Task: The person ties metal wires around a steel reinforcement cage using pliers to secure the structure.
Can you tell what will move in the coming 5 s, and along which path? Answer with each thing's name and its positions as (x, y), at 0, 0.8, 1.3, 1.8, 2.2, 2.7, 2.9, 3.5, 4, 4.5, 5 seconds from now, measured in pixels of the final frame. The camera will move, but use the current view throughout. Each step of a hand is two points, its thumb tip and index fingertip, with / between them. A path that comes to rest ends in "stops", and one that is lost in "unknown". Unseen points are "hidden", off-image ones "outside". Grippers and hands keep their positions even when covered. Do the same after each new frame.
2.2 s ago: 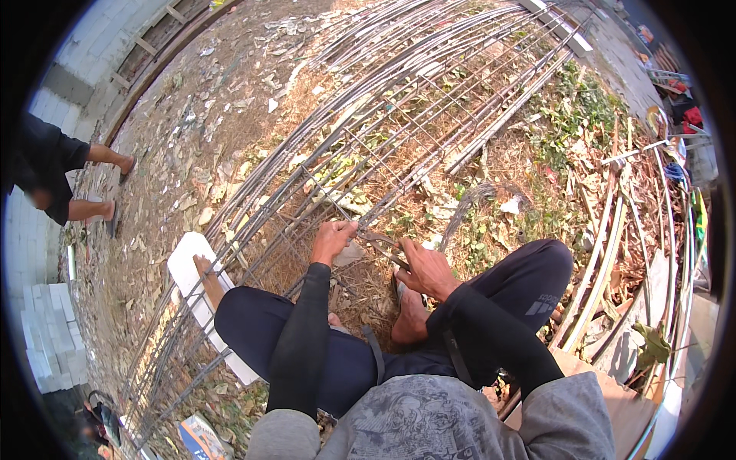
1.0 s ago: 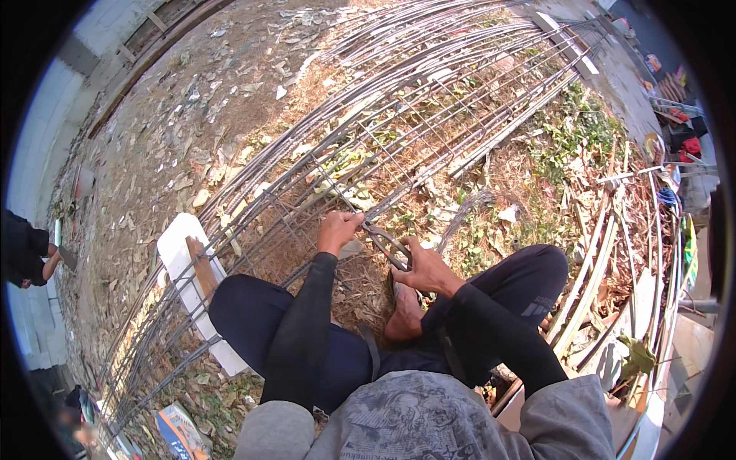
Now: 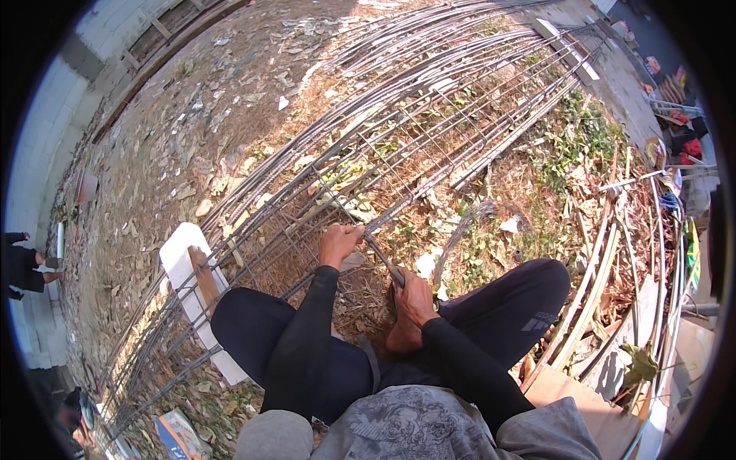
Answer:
right hand: (395, 278)/(398, 269) (399, 291)/(411, 267) (397, 282)/(398, 268) (398, 276)/(404, 268) (385, 284)/(393, 280) (393, 280)/(397, 272) (399, 276)/(405, 263) (388, 284)/(394, 276) (383, 299)/(386, 285) (394, 279)/(404, 268) (396, 282)/(397, 262)

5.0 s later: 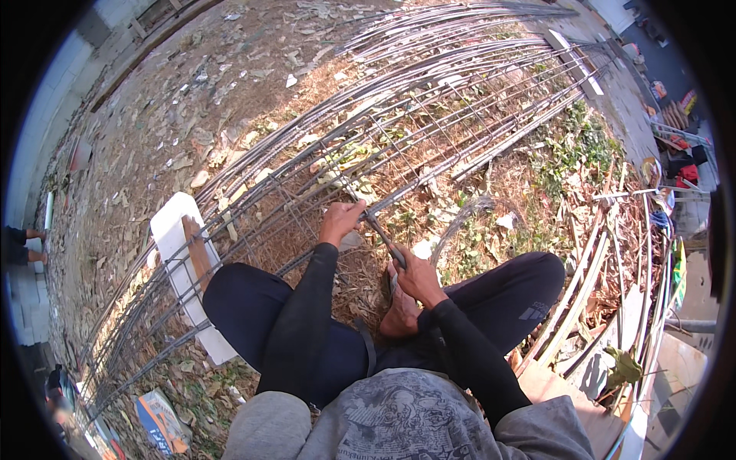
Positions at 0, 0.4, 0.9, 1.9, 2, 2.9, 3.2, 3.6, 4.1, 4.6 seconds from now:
right hand: (394, 265)/(396, 246) (402, 253)/(407, 236) (399, 253)/(405, 239) (392, 263)/(395, 254) (392, 262)/(396, 254) (393, 254)/(396, 244) (385, 260)/(395, 260) (395, 265)/(408, 245) (395, 256)/(391, 260) (389, 258)/(393, 252)

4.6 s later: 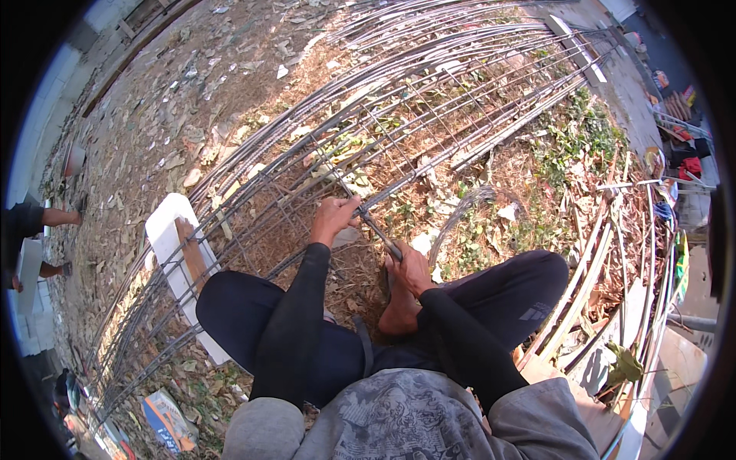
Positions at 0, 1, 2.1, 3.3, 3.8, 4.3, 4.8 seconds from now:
long-handled metal pliers: (381, 235) (388, 235) (371, 290) (351, 268) stops
thin metal tie wire: (360, 206) (365, 209) (363, 249) (406, 282) (452, 215) (420, 223) (388, 240)
left hand: (358, 198)/(353, 208) (361, 206)/(356, 212) (359, 246)/(366, 240) (397, 295)/(408, 294) (315, 224)/(302, 221) (311, 222)/(309, 228) (314, 229)/(302, 220)
right hand: (389, 253)/(392, 247) (394, 262)/(409, 247) (364, 266)/(355, 276) (418, 253)/(405, 250) (460, 211)/(448, 210) (427, 222)/(416, 225) (398, 242)/(395, 235)

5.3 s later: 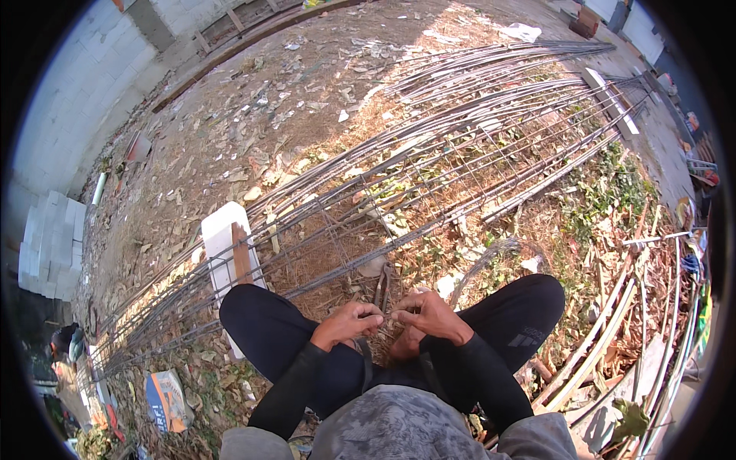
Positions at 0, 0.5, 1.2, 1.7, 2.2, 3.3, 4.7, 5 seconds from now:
thin metal tie wire: (388, 314) (389, 301) (325, 185) (321, 193) (327, 194) (331, 193) (333, 209) (332, 203)
left hand: (381, 319)/(382, 322) (380, 312)/(382, 301) (324, 208)/(326, 197) (326, 205)/(332, 203) (327, 203)/(334, 201) stops
right hand: (396, 314)/(397, 312) (397, 308)/(396, 302) (327, 172)/(334, 174) (323, 186)/(327, 191) (329, 189)/(333, 190) (332, 194)/(338, 193) (329, 227)/(333, 222) (323, 231)/(329, 209)

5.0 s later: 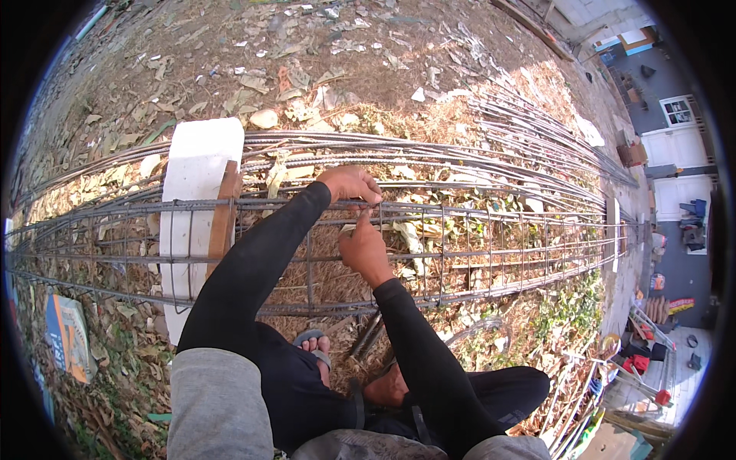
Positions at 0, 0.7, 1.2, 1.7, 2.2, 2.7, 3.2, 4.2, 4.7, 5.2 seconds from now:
long-handled metal pliers: (368, 335) (368, 335) (368, 335) (368, 335) (368, 335) (377, 327) (397, 331) (411, 178) (409, 179) (410, 186)
thin metal tie wire: (378, 207) (378, 198) (366, 192) (370, 196) (376, 196) (379, 194) (380, 193) (381, 198) stops
left hand: (381, 199)/(377, 197) (367, 185)/(362, 183) (365, 204)/(353, 185) (365, 207)/(363, 198) (371, 202)/(369, 195) (376, 202)/(373, 195) (375, 201)/(374, 193) (386, 214)/(378, 201) (385, 214)/(375, 188) (383, 216)/(376, 186)
right hand: (349, 234)/(368, 208) (384, 214)/(386, 207) (375, 187)/(380, 191) (380, 195)/(378, 195) (387, 197)/(386, 196) (368, 331)/(380, 329) (388, 340)/(390, 337) (449, 190)/(418, 162) (436, 178)/(409, 163) (437, 173)/(424, 170)

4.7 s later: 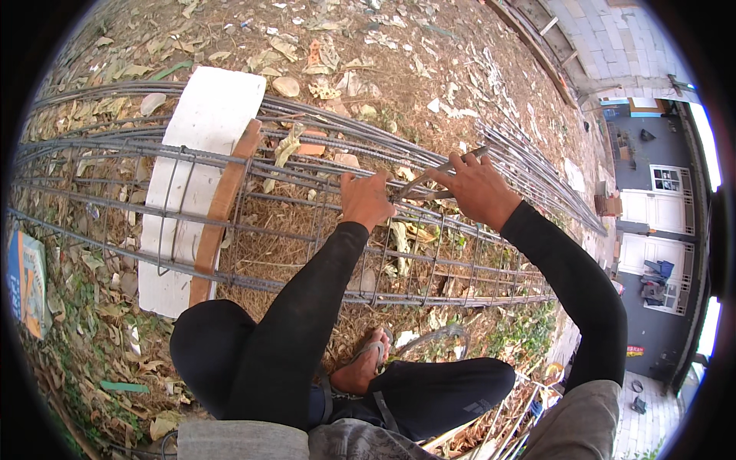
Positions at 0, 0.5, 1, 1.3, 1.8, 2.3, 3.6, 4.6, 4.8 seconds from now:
long-handled metal pliers: (428, 184) (426, 190) (432, 200) (428, 196) (432, 200) (431, 202) (428, 178) stops
left hand: (391, 210)/(387, 183) (390, 211)/(389, 182) (391, 212)/(390, 186) (384, 212)/(379, 207) stops
right hand: (453, 190)/(432, 170) (453, 186)/(441, 179) (456, 229)/(445, 208) (460, 213)/(458, 186) (442, 205)/(453, 209) (458, 222)/(457, 193) (454, 168)/(449, 146) (469, 187)/(458, 165) (458, 181)/(450, 153)

